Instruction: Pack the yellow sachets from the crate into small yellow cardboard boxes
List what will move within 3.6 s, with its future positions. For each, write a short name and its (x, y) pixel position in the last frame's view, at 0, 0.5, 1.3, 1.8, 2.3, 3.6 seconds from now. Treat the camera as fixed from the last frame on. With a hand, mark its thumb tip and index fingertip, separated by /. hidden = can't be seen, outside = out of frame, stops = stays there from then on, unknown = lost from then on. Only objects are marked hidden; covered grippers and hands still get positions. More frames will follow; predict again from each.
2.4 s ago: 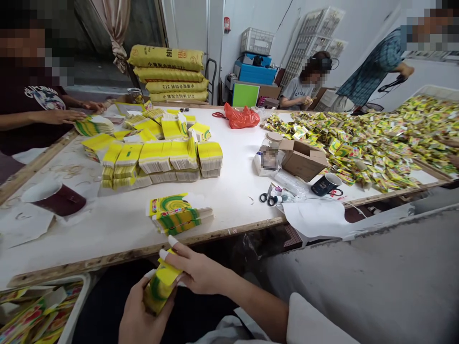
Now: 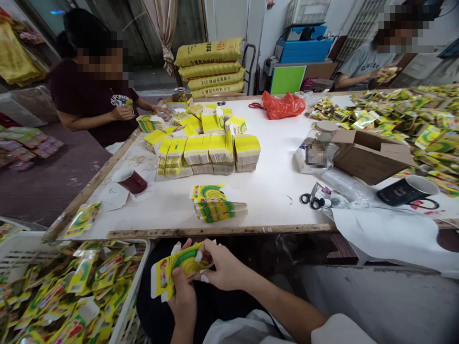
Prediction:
small yellow cardboard box: (179, 267) (175, 269) (205, 274) (211, 270) (205, 264) hidden
left hand: (176, 263)/(178, 245) (143, 280)/(176, 254) (217, 282)/(205, 250) (220, 273)/(208, 257) (211, 272)/(200, 253) (155, 268)/(164, 259)
right hand: (199, 277)/(202, 260) (191, 291)/(192, 265) (210, 269)/(200, 258) (204, 267)/(197, 246) (214, 265)/(200, 237) (222, 200)/(223, 195)

